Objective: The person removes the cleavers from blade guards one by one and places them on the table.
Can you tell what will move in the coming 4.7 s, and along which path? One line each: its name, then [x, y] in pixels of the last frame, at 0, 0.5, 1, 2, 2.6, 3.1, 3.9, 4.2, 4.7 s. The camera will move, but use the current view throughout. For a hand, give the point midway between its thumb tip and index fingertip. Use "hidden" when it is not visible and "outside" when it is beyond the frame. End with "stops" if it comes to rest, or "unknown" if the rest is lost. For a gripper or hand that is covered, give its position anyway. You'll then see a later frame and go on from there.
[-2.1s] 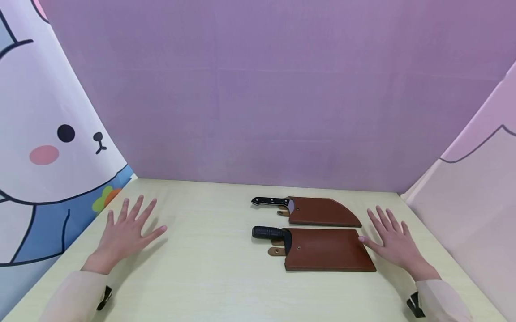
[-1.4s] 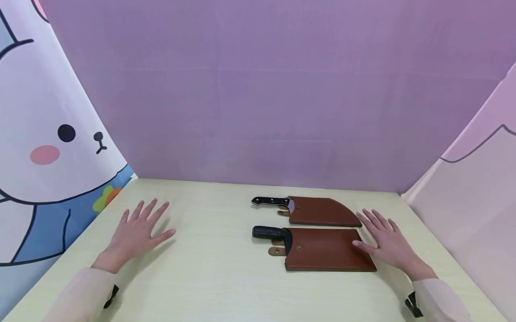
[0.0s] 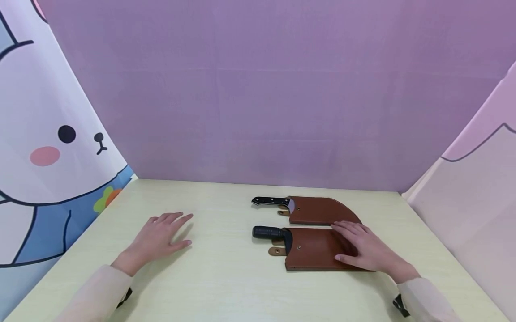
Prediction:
left hand: [189, 229] [199, 232] [210, 233] [236, 230] [251, 229] [261, 232] [271, 232] [271, 235] [272, 236]
right hand: [332, 242] [323, 244] [315, 246] [307, 250] [308, 249] unknown

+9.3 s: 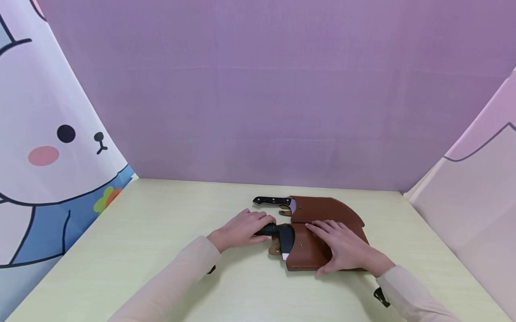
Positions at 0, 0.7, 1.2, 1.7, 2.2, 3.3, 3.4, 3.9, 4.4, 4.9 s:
black-bladed cleaver: [286, 237] [286, 238] [285, 238] [284, 238] [281, 238] [275, 240] [274, 240] [271, 240] [268, 240] [264, 239]
left hand: [271, 232] [269, 231] [267, 232] [265, 231] [264, 231] [256, 232] [256, 233] [252, 232] [249, 232] [245, 231]

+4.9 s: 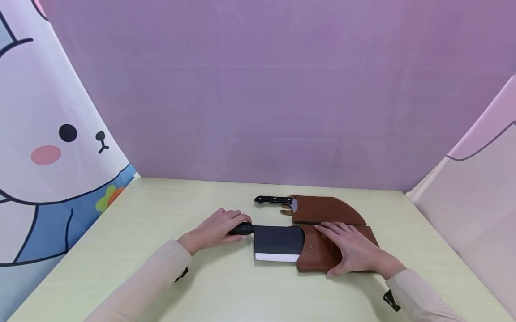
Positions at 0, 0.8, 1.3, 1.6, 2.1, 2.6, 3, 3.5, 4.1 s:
black-bladed cleaver: [265, 239] [259, 239] [255, 238] [252, 238] [247, 235] [237, 237] [228, 238] [220, 242] [219, 244]
rectangular brown leather blade guard: [340, 249] [342, 249] [344, 249] [345, 248] [348, 248] [351, 249] [353, 249] [352, 251] [351, 254]
left hand: [246, 231] [238, 231] [234, 231] [232, 231] [227, 228] [217, 230] [208, 231] [200, 234] [199, 237]

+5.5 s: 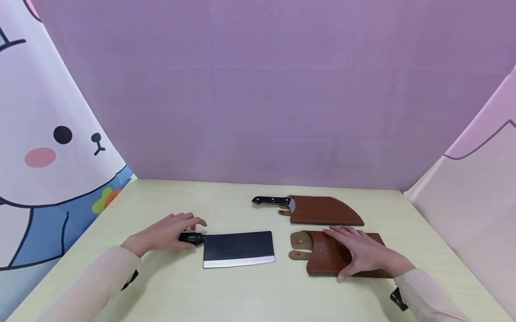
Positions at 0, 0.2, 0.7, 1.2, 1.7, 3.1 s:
left hand: [199, 239] [203, 235] [220, 229] [239, 222] [253, 210] [263, 202]
right hand: [330, 254] [329, 249] [325, 234] [322, 221] [320, 213] [317, 212]

